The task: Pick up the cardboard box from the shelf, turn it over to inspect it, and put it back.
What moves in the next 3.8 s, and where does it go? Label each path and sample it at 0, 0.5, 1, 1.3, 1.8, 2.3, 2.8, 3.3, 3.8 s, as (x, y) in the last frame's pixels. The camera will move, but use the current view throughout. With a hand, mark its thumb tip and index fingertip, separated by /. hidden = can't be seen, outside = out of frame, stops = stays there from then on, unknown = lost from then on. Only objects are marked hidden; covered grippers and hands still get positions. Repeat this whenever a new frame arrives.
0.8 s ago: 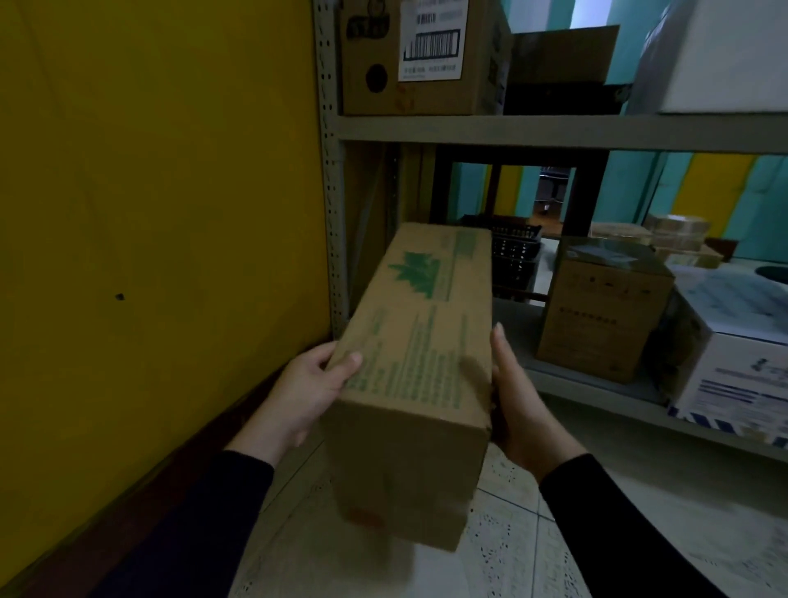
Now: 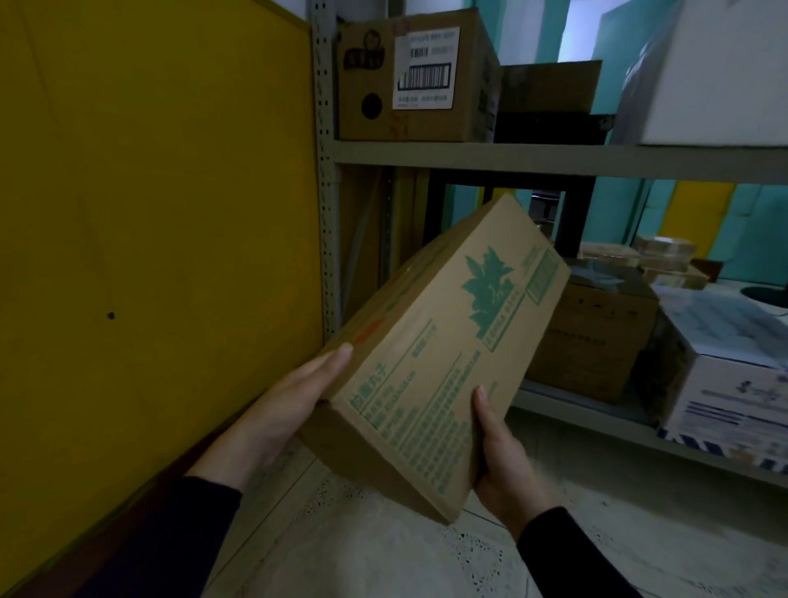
brown cardboard box with green print: (433, 358) (440, 338) (439, 347) (407, 372) (438, 337) (464, 325) (425, 302) (420, 295) (426, 301)
left hand: (347, 345)/(366, 346) (340, 396)/(342, 361) (297, 353)/(288, 350) (259, 360)/(255, 376) (313, 320)/(325, 330) (365, 272)/(357, 285) (363, 262)/(362, 275) (372, 271)/(372, 275) (390, 280)/(391, 278)
right hand: (471, 390)/(448, 390) (444, 405)/(441, 395) (505, 392)/(474, 391) (533, 386)/(489, 395) (563, 301)/(534, 327) (563, 302)/(547, 310) (495, 276)/(502, 287) (479, 291)/(488, 299) (482, 305)/(493, 307)

